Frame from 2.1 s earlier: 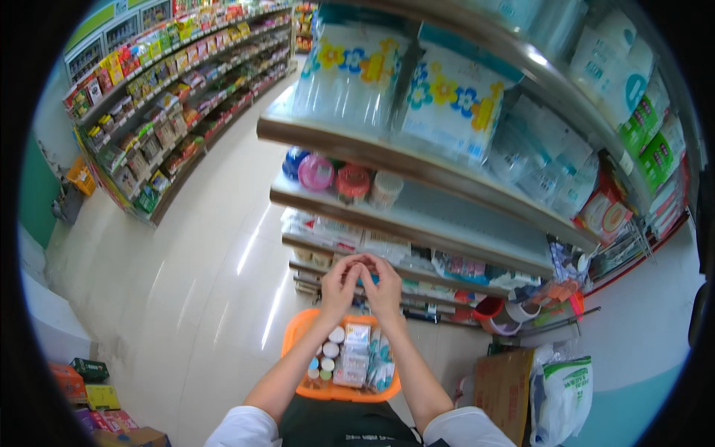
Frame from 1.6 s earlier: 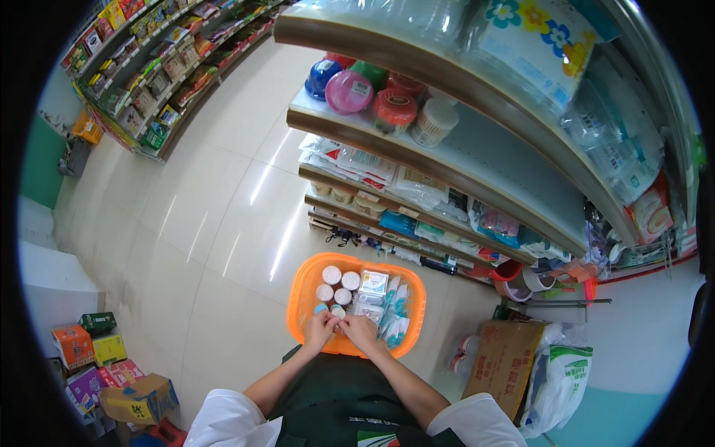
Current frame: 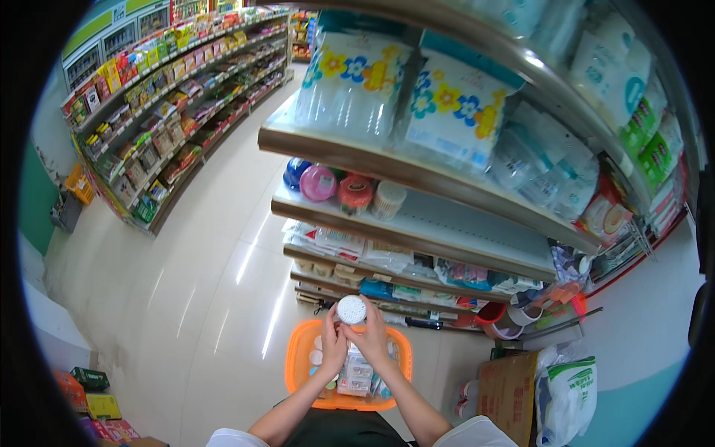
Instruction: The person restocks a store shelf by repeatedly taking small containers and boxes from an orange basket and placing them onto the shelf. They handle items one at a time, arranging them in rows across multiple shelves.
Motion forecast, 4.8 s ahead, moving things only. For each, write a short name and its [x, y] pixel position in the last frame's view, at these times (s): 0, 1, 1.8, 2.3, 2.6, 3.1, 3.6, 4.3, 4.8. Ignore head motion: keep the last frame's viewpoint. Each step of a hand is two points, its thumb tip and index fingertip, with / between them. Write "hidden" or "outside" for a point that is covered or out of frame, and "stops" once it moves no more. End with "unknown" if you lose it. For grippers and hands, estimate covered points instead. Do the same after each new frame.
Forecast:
round cotton swab jar with white lid: [352, 311] [389, 201] stops
round cotton swab jar with white lid: [339, 344] [339, 344] [339, 344] [339, 344] [339, 344] [338, 343] [338, 337] [424, 205] [413, 204]
left hand: [343, 326]/[334, 307] [383, 244]/[374, 212] [366, 266]/[369, 256] [327, 352]/[326, 353] [325, 373]/[323, 368] [329, 368]/[328, 358] [336, 352]/[328, 330] [411, 250]/[405, 215] [406, 250]/[402, 218]
right hand: [343, 325]/[363, 296] [379, 213]/[400, 196] [373, 263]/[382, 246] [333, 357]/[334, 357] [336, 363]/[335, 349] [337, 358]/[332, 340] [333, 348]/[349, 321] [409, 214]/[436, 201] [405, 207]/[420, 202]

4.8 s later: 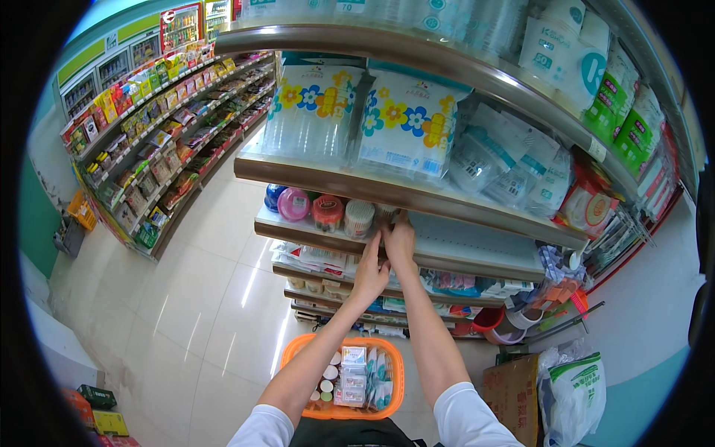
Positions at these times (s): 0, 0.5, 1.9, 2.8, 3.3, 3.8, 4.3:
round cotton swab jar with white lid: [315, 371] [315, 371] [315, 371] [326, 355] [392, 255] [392, 221] [392, 218]
left hand: [384, 261]/[377, 231] [369, 280]/[371, 268] [318, 380]/[316, 370] [327, 367]/[318, 347] [376, 288]/[362, 254] [381, 266]/[364, 235] [378, 261]/[364, 231]
right hand: [382, 220]/[397, 214] [378, 272]/[379, 259] [323, 374]/[319, 361] [323, 366]/[318, 354] [373, 263]/[402, 242] [380, 229]/[407, 210] [383, 229]/[400, 208]

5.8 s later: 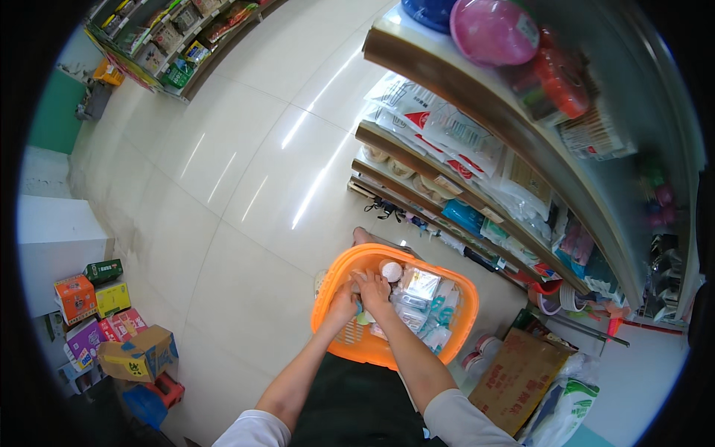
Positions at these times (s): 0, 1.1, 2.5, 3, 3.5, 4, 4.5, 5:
round cotton swab jar with white lid: [360, 280] [594, 261] [613, 175] [634, 156] stops
round cotton swab jar with white lid: [391, 272] [391, 272] [391, 272] [391, 272] [391, 272] [391, 268] [391, 271] [488, 266]
left hand: [355, 298]/[353, 280] [532, 265]/[551, 220] [575, 214]/[591, 168] [505, 256]/[524, 236] [375, 292]/[373, 291] [371, 299]/[375, 281] [374, 290]/[375, 265] [473, 283]/[468, 243]
right hand: [362, 289]/[355, 273] [555, 267]/[605, 238] [584, 180]/[597, 164] [523, 256]/[537, 234] [383, 288]/[385, 284] [378, 279]/[384, 264] [378, 273]/[383, 259] [470, 293]/[521, 255]

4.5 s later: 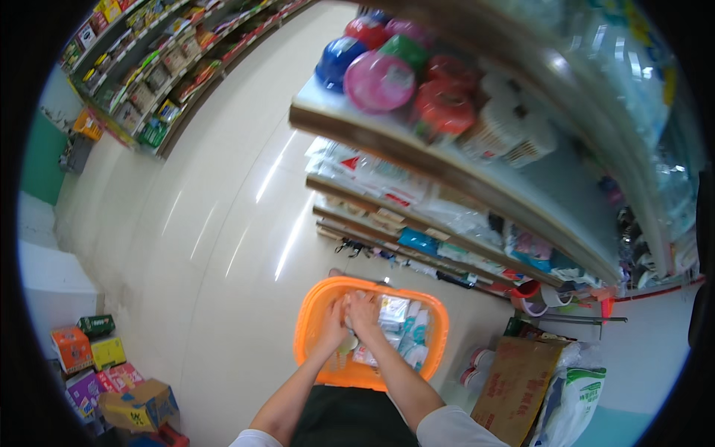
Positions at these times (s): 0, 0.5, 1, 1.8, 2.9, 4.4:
round cotton swab jar with white lid: [360, 302] [422, 275] [534, 172] [499, 147] [513, 151] [513, 151]
round cotton swab jar with white lid: [351, 332] [351, 332] [351, 332] [351, 332] [351, 332] [416, 277]
left hand: [347, 321]/[343, 298] [416, 292]/[400, 259] [501, 227]/[503, 174] [484, 214]/[487, 167] [342, 334]/[339, 333] [410, 298]/[404, 260]
right hand: [348, 305]/[351, 293] [406, 298]/[446, 258] [508, 186]/[541, 163] [486, 167]/[518, 144] [355, 323]/[359, 322] [396, 303]/[446, 267]

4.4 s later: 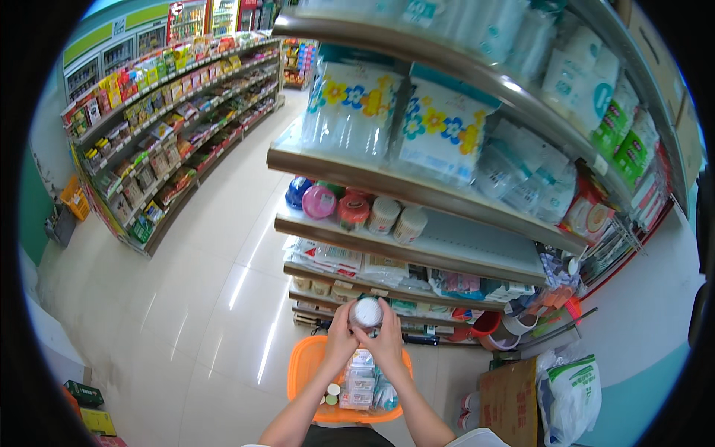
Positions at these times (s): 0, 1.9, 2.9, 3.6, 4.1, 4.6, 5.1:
round cotton swab jar with white lid: [366, 314] [385, 216] stops
rectangular clear cotton swab box: [363, 359] [363, 359] [363, 359] [363, 359] [362, 359] [378, 349] [446, 242]
left hand: [366, 329]/[355, 302] [378, 256]/[375, 227] [330, 413]/[331, 405] [336, 399]/[336, 389] [358, 372]/[353, 362] [365, 357]/[365, 354] [431, 267]/[432, 249]
right hand: [355, 329]/[382, 300] [383, 239]/[400, 215] [334, 410]/[335, 409] [343, 392]/[342, 389] [364, 369]/[374, 358] [382, 360]/[388, 348] [449, 254]/[454, 247]

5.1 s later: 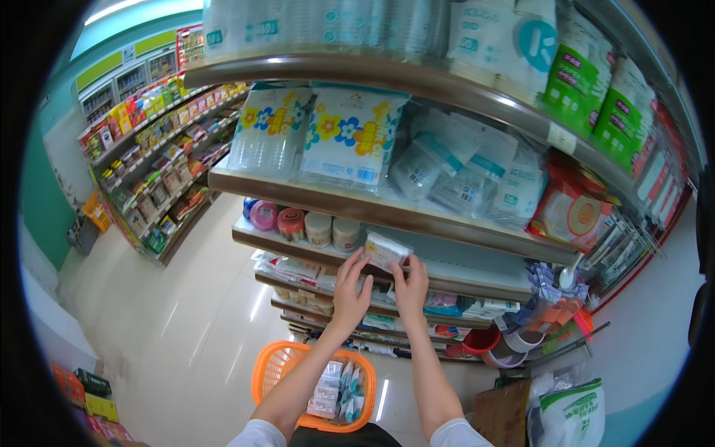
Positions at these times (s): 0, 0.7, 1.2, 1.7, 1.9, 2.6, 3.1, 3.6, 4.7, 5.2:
rectangular clear cotton swab box: [387, 251] [391, 241] [388, 242] [382, 232] [382, 232] [382, 232] [382, 232] [382, 232] hidden hidden
rectangular clear cotton swab box: [332, 371] [332, 371] [332, 371] [332, 371] [332, 371] [333, 370] [333, 368] [345, 339] [387, 243] hidden
left hand: [369, 278]/[369, 259] [392, 260]/[387, 250] [392, 254]/[387, 243] [356, 313]/[356, 312] [336, 361]/[336, 364] [324, 380]/[321, 371] [329, 378]/[325, 372] [333, 353]/[330, 345] [376, 246]/[380, 227] [381, 259]/[386, 244]
right hand: [395, 265]/[404, 257] [401, 233]/[409, 233] [397, 235]/[403, 231] [366, 311]/[363, 302] [344, 363]/[345, 361] [339, 381]/[345, 371] [337, 376]/[344, 368] [349, 358]/[352, 352] [393, 239]/[398, 238] [394, 250]/[394, 237]

